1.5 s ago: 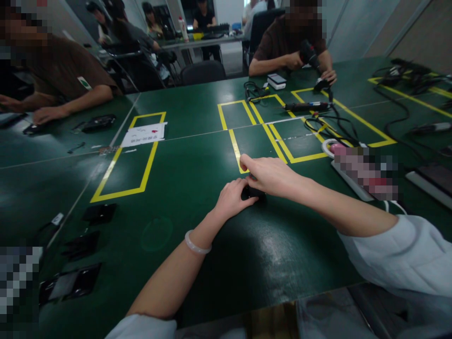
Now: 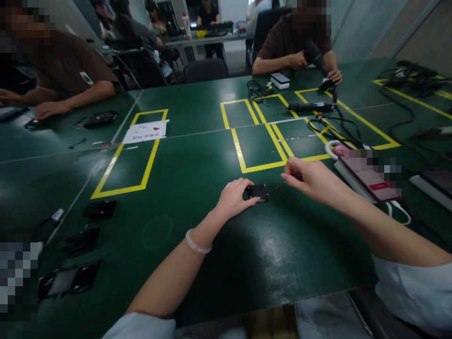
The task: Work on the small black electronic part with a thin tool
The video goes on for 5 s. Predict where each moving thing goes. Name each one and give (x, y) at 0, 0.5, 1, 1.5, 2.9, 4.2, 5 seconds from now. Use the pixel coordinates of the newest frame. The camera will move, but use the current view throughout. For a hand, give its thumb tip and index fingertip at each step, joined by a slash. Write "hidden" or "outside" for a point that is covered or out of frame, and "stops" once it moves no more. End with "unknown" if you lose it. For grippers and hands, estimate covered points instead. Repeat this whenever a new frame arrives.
left hand: (259, 198)/(254, 189) (262, 196)/(256, 187) (267, 195)/(262, 186) stops
right hand: (285, 177)/(290, 178) (286, 177)/(291, 179) (286, 177)/(285, 176) (282, 178)/(279, 177) (284, 178)/(285, 177) stops

